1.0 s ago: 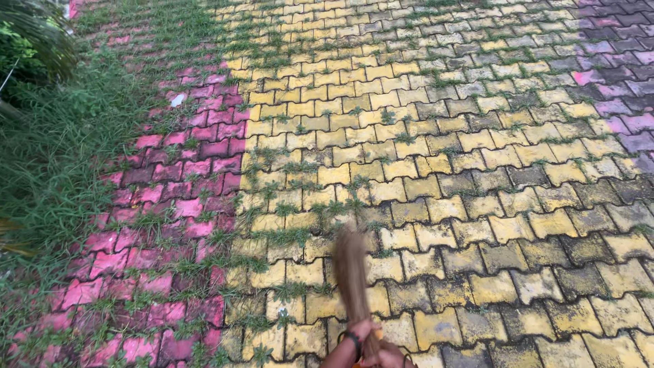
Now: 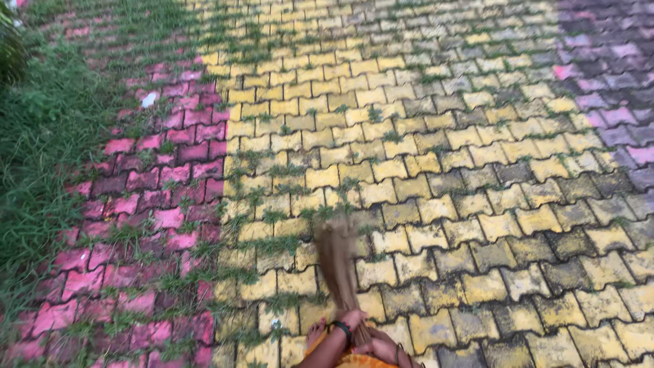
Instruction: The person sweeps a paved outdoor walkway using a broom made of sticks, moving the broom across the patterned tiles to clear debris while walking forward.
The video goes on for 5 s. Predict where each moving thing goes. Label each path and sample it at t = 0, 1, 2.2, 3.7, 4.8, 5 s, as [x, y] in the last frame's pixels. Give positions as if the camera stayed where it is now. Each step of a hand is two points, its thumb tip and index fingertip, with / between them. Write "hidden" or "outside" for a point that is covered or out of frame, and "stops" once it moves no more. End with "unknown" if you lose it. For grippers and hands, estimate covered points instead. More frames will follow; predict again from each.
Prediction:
stick broom: [340, 276] [347, 284] [283, 254] [387, 274] [373, 257] [339, 233]
left hand: [368, 309]/[359, 311] [378, 317]/[367, 319] [328, 283]/[316, 285] [403, 303]/[388, 303] [402, 275]/[393, 279] [369, 261]/[361, 268]
right hand: [350, 349]/[350, 327] [364, 363]/[366, 338] [339, 335]/[334, 305] [382, 334]/[383, 323] [380, 310]/[383, 294] [370, 298]/[369, 277]

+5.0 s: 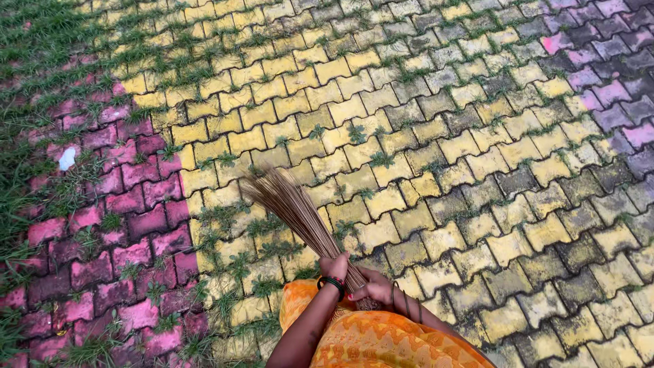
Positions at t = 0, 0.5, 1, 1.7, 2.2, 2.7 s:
stick broom: [312, 231] [385, 231] [292, 247] [305, 248] [329, 216] [308, 244]
left hand: [347, 254]/[339, 262] [398, 263]/[385, 262] [340, 268]/[334, 274] [341, 267]/[331, 271] [362, 250]/[347, 250] [341, 257]/[334, 260]
right hand: [354, 300]/[349, 274] [373, 292]/[379, 276] [353, 313]/[346, 289] [343, 308]/[339, 293] [361, 297]/[363, 269] [345, 296]/[347, 273]

